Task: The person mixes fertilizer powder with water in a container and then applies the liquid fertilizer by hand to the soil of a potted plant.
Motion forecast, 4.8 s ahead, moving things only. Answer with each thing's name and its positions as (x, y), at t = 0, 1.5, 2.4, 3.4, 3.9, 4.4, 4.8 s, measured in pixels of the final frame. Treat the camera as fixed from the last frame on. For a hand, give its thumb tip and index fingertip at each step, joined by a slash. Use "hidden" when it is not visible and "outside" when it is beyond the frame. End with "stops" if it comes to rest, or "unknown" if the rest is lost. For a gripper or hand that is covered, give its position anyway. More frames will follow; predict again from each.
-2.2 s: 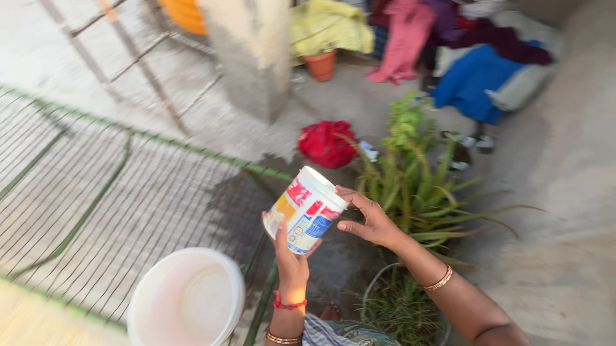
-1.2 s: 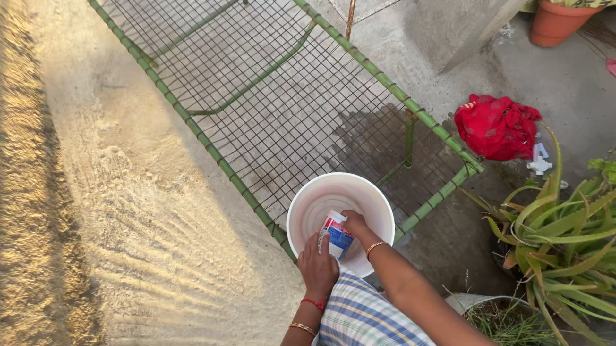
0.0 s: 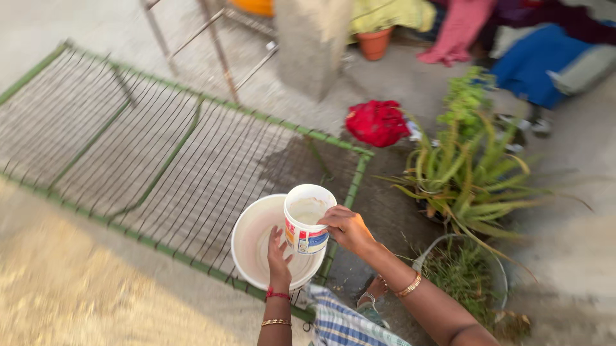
small white paint tub with colourful label: (308, 219) outside (584, 259) (615, 283) outside outside outside
left hand: (279, 239)/(276, 232) outside/(608, 238) (545, 251)/(557, 236) (575, 268)/(574, 244) (593, 279)/(593, 255) (606, 282)/(591, 250) outside/(603, 245)
right hand: (328, 231)/(320, 224) outside outside outside outside outside outside

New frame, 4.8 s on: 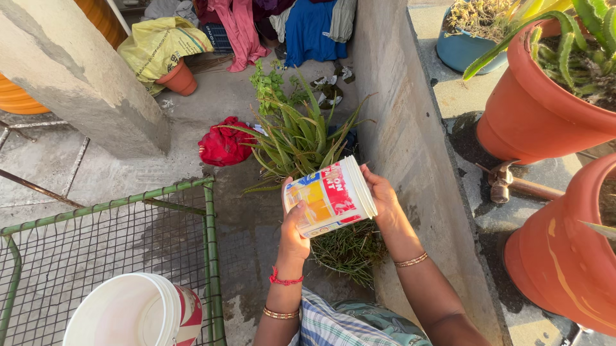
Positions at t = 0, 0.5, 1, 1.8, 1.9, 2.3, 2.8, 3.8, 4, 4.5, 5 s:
small white paint tub with colourful label: (328, 198) (315, 191) (320, 201) (322, 201) (319, 201) (324, 202) (322, 201) (320, 207) (322, 204) (312, 201) (309, 204)
left hand: (301, 204)/(291, 180) (270, 201)/(281, 179) (284, 211)/(283, 187) (278, 213)/(287, 188) (276, 213)/(284, 189) (294, 212)/(286, 186) (278, 214)/(286, 188) (293, 218)/(282, 192) (296, 216)/(281, 189) (268, 215)/(275, 192) (267, 221)/(274, 196)
right hand: (365, 168)/(359, 168) (385, 134)/(380, 138) (384, 163)/(379, 165) (381, 148)/(376, 155) (402, 142)/(393, 146) (370, 167)/(366, 169) (375, 161)/(373, 161) (362, 174)/(361, 175) (359, 172)/(355, 173) (383, 143)/(385, 146) (399, 149)/(402, 150)

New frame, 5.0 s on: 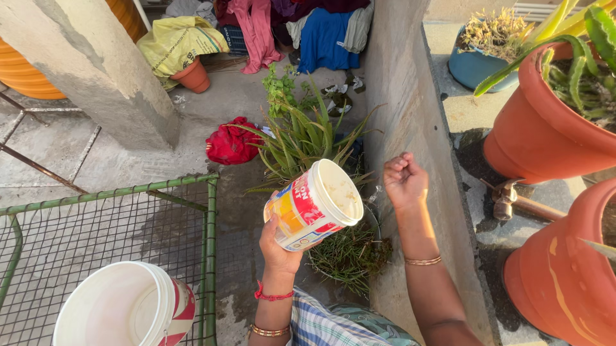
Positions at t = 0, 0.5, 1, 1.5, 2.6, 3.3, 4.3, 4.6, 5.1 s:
small white paint tub with colourful label: (314, 205) (312, 211) (310, 211) (312, 215) (329, 208) (310, 208) (311, 207) (309, 205) (284, 208)
left hand: (271, 217)/(279, 194) (270, 222)/(278, 199) (270, 222)/(276, 200) (272, 224)/(277, 202) (301, 216)/(289, 190) (268, 221)/(274, 195) (270, 217)/(276, 195) (270, 216)/(276, 196) (246, 223)/(249, 202)
right hand: (406, 159)/(409, 160) (404, 148)/(404, 150) (410, 155)/(411, 158) (393, 139)/(392, 142) (365, 177)/(362, 179) (407, 144)/(408, 146) (423, 159)/(421, 162) (403, 182)/(397, 183) (393, 207)/(390, 202)

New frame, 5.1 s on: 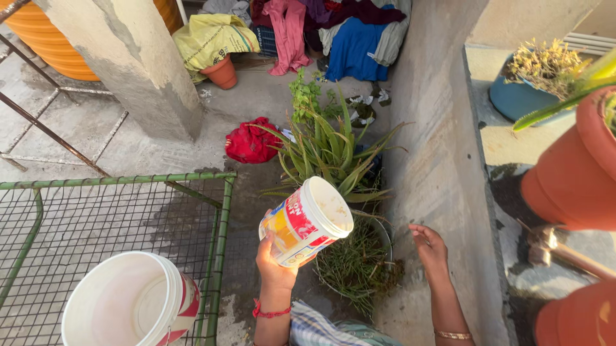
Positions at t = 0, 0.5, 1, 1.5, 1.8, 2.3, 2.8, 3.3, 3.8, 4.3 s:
small white paint tub with colourful label: (306, 222) (286, 175) (256, 147) (250, 107) (270, 93) (289, 80) (313, 58) (322, 53) (331, 74) (350, 76)
left hand: (267, 233)/(271, 211) (252, 174)/(258, 160) (228, 138)/(243, 130) (216, 99)/(231, 94) (241, 86)/(252, 81) (256, 71)/(272, 72) (285, 56)/(309, 64) (318, 59)/(324, 55) (352, 107)/(348, 110) (340, 36)/(331, 48)
right hand: (415, 232)/(411, 226) (351, 164)/(349, 158) (257, 171)/(244, 153) (291, 56)/(296, 56) (271, 108)/(262, 98) (337, 42)/(343, 44) (312, 67)/(325, 60) (324, 71)/(334, 58) (331, 91)/(341, 80) (347, 93)/(357, 83)

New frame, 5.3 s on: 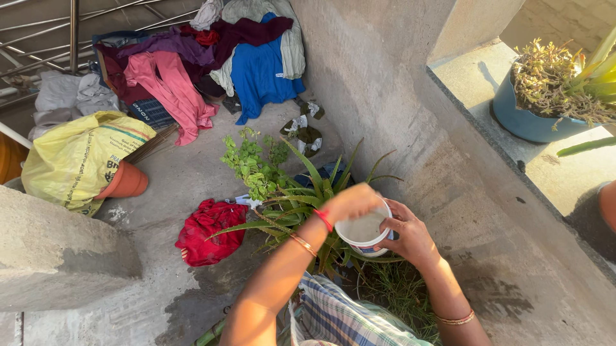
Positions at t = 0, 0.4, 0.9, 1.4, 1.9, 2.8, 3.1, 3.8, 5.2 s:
small white paint tub with colourful label: (365, 226) (374, 218) (377, 215) (365, 213) (370, 214) (375, 218) (366, 226) (359, 223) (363, 218)
left hand: (381, 207)/(375, 216) (314, 153)/(306, 170) (329, 184)/(326, 197) (379, 230)/(382, 224) (363, 139)/(354, 155) (386, 200)/(386, 206) (379, 241)/(376, 240) (310, 156)/(306, 171) (331, 145)/(326, 159)
right hand: (376, 247)/(382, 230) (384, 237)/(392, 224) (387, 240)/(396, 224) (376, 240)/(385, 222) (378, 240)/(387, 224) (381, 242)/(392, 227) (377, 252)/(385, 238) (371, 247)/(379, 231) (376, 239)/(382, 224)

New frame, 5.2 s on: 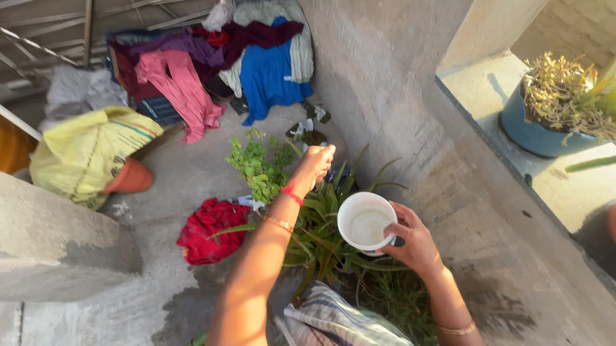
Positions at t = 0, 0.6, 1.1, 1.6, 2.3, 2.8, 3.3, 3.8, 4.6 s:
small white paint tub with colourful label: (367, 224) (362, 223) (359, 231) (369, 220) (371, 219) (363, 229) (373, 224) (369, 230) (362, 236)
left hand: (338, 149)/(332, 163) (354, 192)/(358, 197) (372, 250)/(368, 251) (358, 140)/(347, 153) (352, 173)/(342, 186) (376, 246)/(367, 247) (355, 145)/(346, 156) (348, 187)/(348, 192) (377, 215)/(368, 217)
right hand: (379, 245)/(386, 231) (373, 246)/(381, 232) (371, 258)/(378, 241) (380, 247)/(388, 232) (380, 244)/(390, 228) (376, 256)/(383, 241) (383, 253)/(392, 237) (380, 256)/(388, 239) (372, 262)/(379, 245)

